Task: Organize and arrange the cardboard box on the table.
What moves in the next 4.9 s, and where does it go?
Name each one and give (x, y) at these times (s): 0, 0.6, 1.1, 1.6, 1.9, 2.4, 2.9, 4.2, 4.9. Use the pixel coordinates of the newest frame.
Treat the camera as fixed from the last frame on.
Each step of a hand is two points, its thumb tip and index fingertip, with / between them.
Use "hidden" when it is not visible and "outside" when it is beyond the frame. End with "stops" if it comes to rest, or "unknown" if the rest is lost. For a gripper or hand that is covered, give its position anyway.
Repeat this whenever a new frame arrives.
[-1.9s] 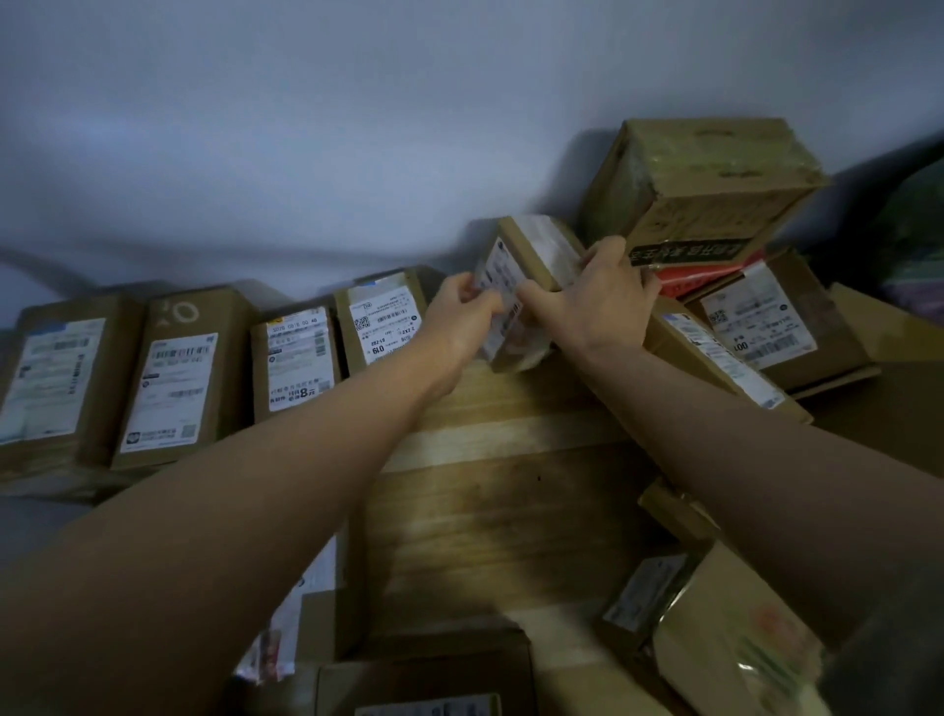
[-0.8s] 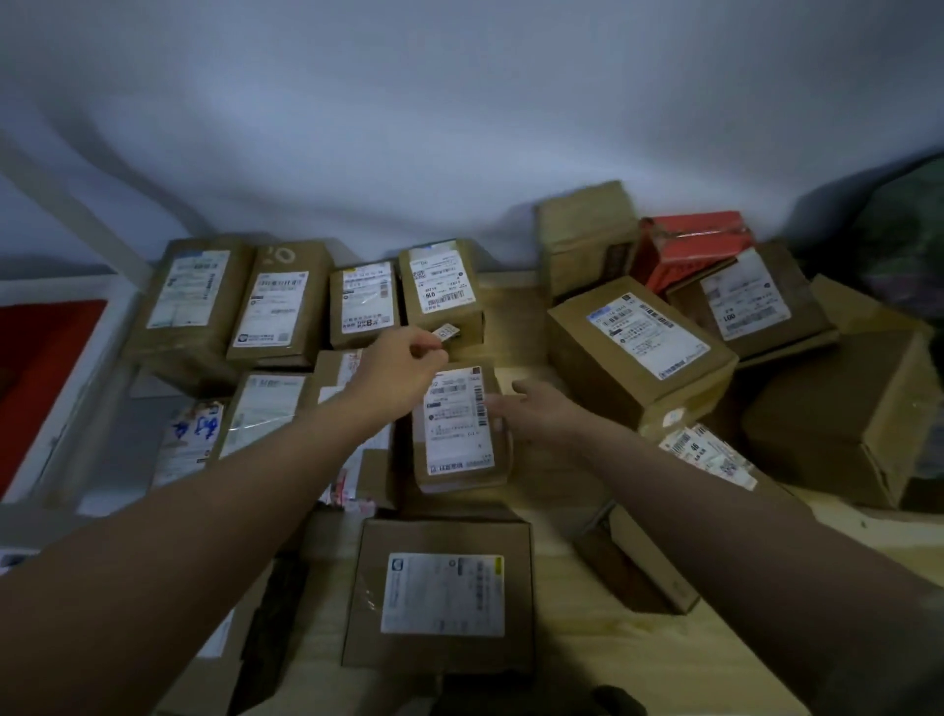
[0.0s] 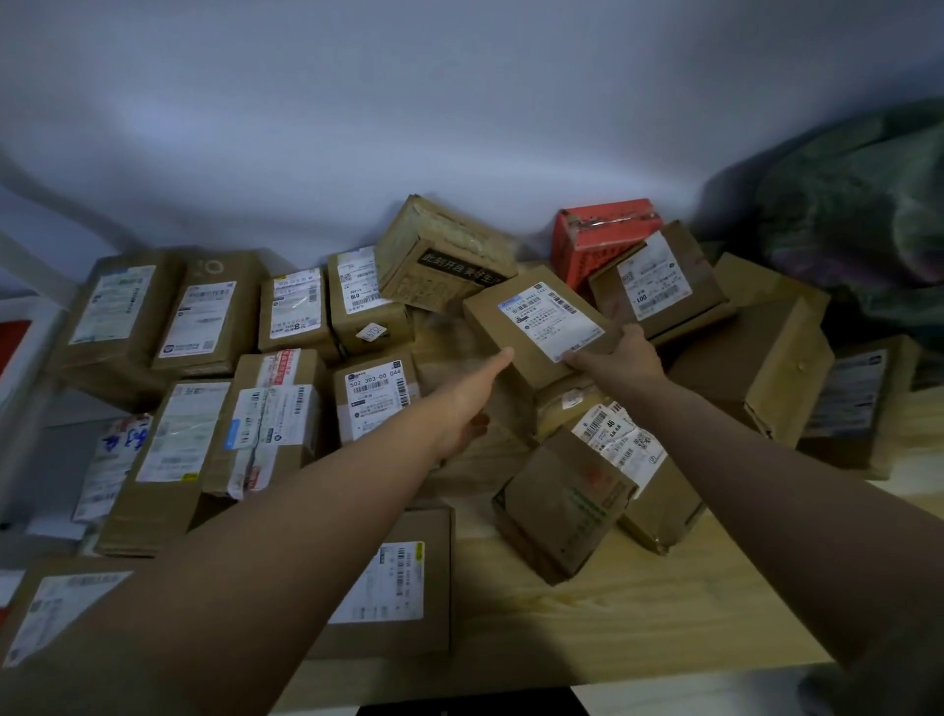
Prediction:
large cardboard box with blue-marked label and diamond sticker: (543, 337) (549, 321) (562, 313) (596, 363) (581, 402) (578, 325) (545, 333) (502, 376) (465, 361)
small cardboard box with red print: (561, 505) (561, 505) (568, 501) (467, 488) (410, 508) (438, 467) (527, 546) (492, 556) (492, 556)
left hand: (521, 347)/(494, 376) (528, 328)/(525, 348) (621, 522)/(546, 399) (420, 481)/(425, 488) (422, 602)/(363, 466) (423, 571)/(443, 484) (549, 663)/(517, 576) (449, 449)/(383, 450) (446, 391)/(436, 349)
right hand: (558, 355)/(611, 339) (573, 320)/(570, 337) (585, 306)/(589, 318) (627, 373)/(617, 377) (614, 411)/(606, 408) (607, 328)/(609, 331) (566, 328)/(559, 339) (525, 360)/(537, 370) (532, 374)/(524, 363)

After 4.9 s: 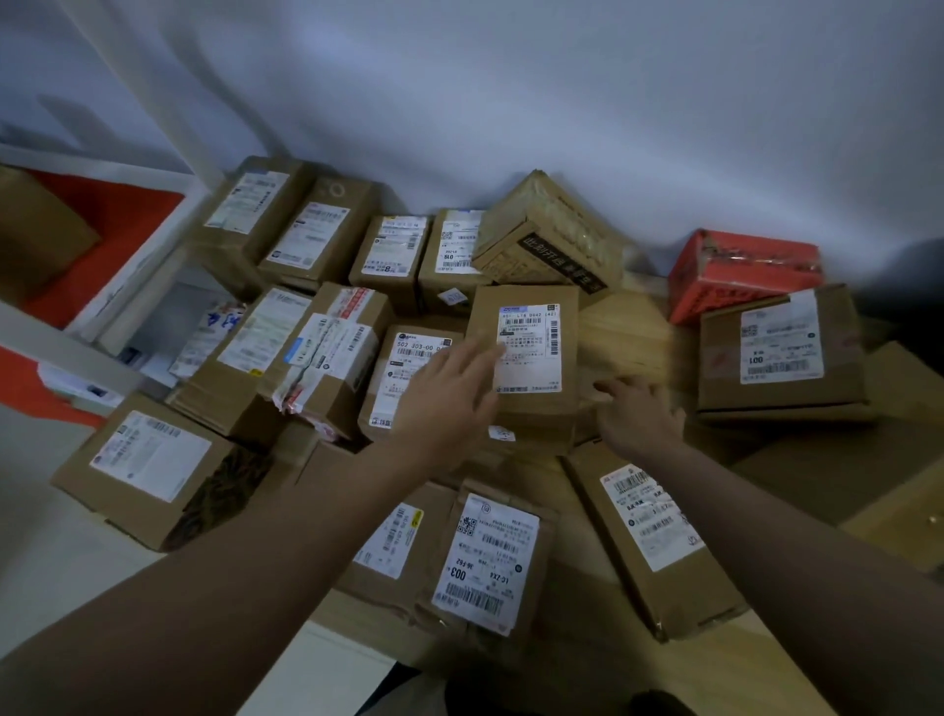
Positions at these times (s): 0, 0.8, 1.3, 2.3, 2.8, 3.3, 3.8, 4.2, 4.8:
cardboard box with black printed band: (547, 239) (547, 239) (547, 239) (572, 232) (592, 257) (625, 256) (566, 259) stops
large cardboard box with blue-marked label and diamond sticker: (525, 362) (544, 374) (544, 405) (549, 399) stops
long cardboard box with 46 label: (653, 531) (662, 599) (655, 583) stops
left hand: (496, 384)/(502, 339) (563, 451)/(549, 370) (539, 409)/(497, 368) (572, 241)/(499, 196) (534, 302)/(573, 223) (558, 335)/(538, 201) (495, 314)/(475, 253) (578, 316)/(563, 269) (683, 261)/(660, 266)
right hand: (594, 397)/(592, 382) (624, 502)/(605, 479) (598, 389)/(599, 421) (638, 233)/(622, 261) (669, 237)/(633, 283) (691, 247)/(645, 269) (627, 251)/(636, 287) (709, 281)/(766, 252) (715, 276)/(819, 282)

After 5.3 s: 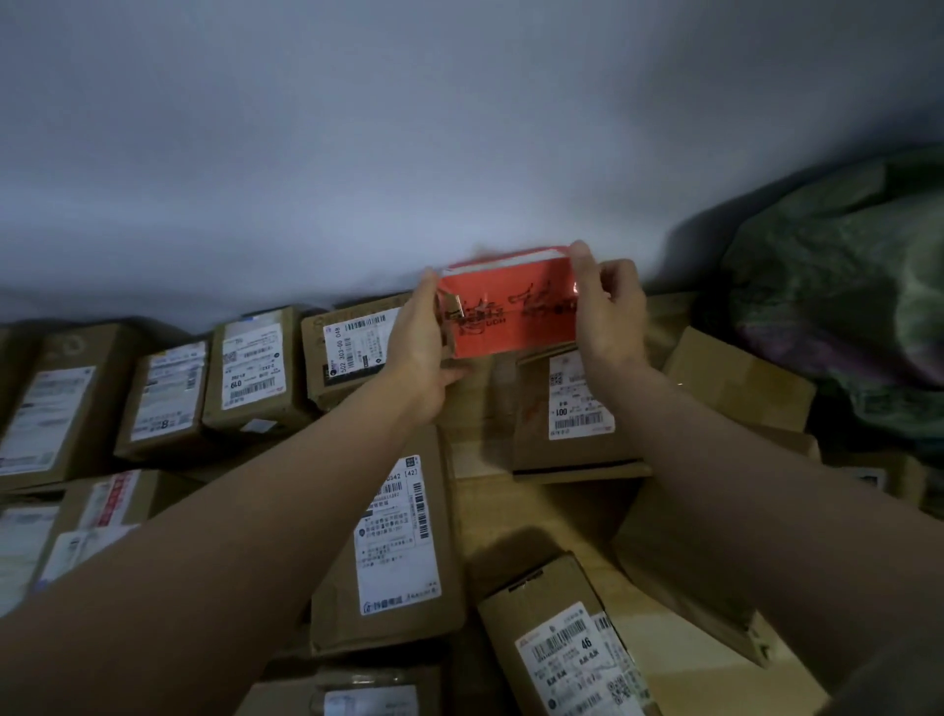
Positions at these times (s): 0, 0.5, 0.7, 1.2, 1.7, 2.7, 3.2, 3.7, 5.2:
long cardboard box with 46 label: (568, 645) (568, 645) (568, 645) (568, 645) (568, 645) (568, 645) (568, 645) (593, 715) outside
red box: (509, 303) (483, 320) (503, 333) (668, 323) (640, 306) (510, 351) stops
square cardboard mailer box: (575, 413) (575, 413) (575, 413) (597, 432) (591, 425) (581, 475) (568, 478) (574, 498) (574, 498)
large cardboard box with faded label: (693, 568) (693, 568) (693, 568) (693, 568) (693, 568) (693, 568) (693, 568) (693, 568) (716, 489)
left hand: (436, 272)/(463, 289) (443, 357)/(425, 324) (435, 339)/(437, 331) (604, 470)/(546, 404) (578, 493)/(576, 459) (523, 523)/(519, 524) (529, 523)/(520, 504) (604, 632)/(597, 599) (772, 569)/(676, 538)
right hand: (580, 245)/(580, 279) (552, 332)/(523, 316) (551, 326)/(553, 326) (746, 314)/(736, 346) (695, 291)/(690, 323) (560, 348)/(555, 312) (611, 361)/(617, 334) (654, 614)/(657, 637) (900, 528)/(890, 532)

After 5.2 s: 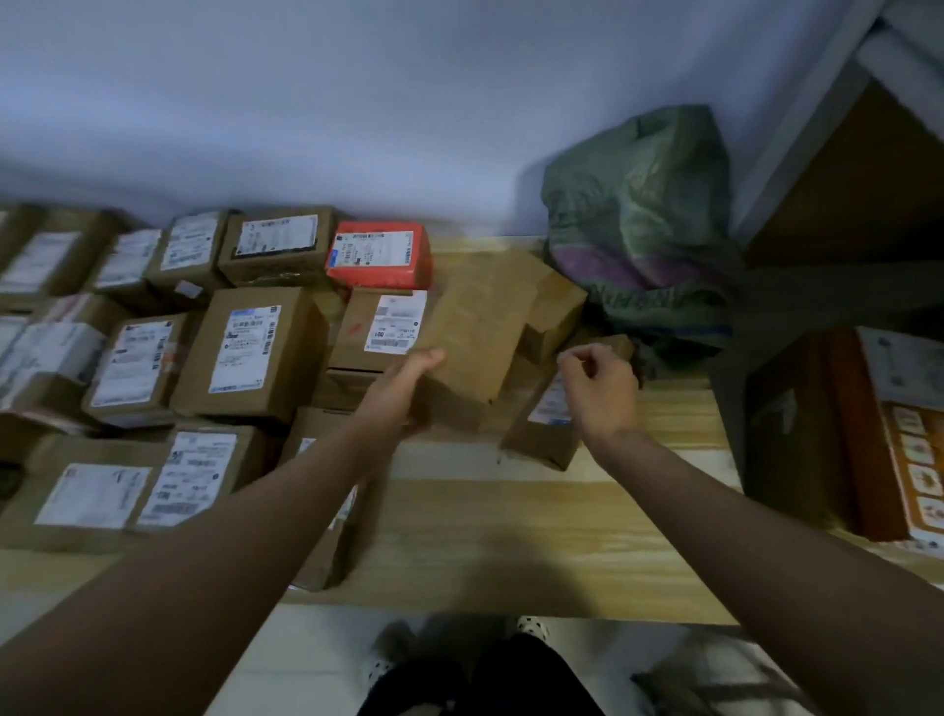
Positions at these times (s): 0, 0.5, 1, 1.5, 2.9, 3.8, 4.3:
large cardboard box with faded label: (472, 337) (413, 359) (393, 521) (398, 530) stops
slim flat cardboard box: (558, 410) (558, 410) (558, 410) (565, 403) (530, 508) stops
small cardboard box with yellowish tape: (552, 307) (552, 307) (552, 307) (552, 307) (552, 307) (429, 288) (482, 291)
left hand: (444, 350)/(432, 362) (324, 378)/(414, 418) (353, 451)/(361, 454) (420, 439)/(403, 416) (373, 382)/(378, 368) (409, 278)/(416, 282) (394, 282)/(393, 305)
right hand: (562, 353)/(559, 358) (443, 342)/(425, 358) (443, 470)/(466, 483) (559, 427)/(566, 441) (477, 387)/(539, 348) (482, 287)/(433, 315) (484, 282)/(490, 302)

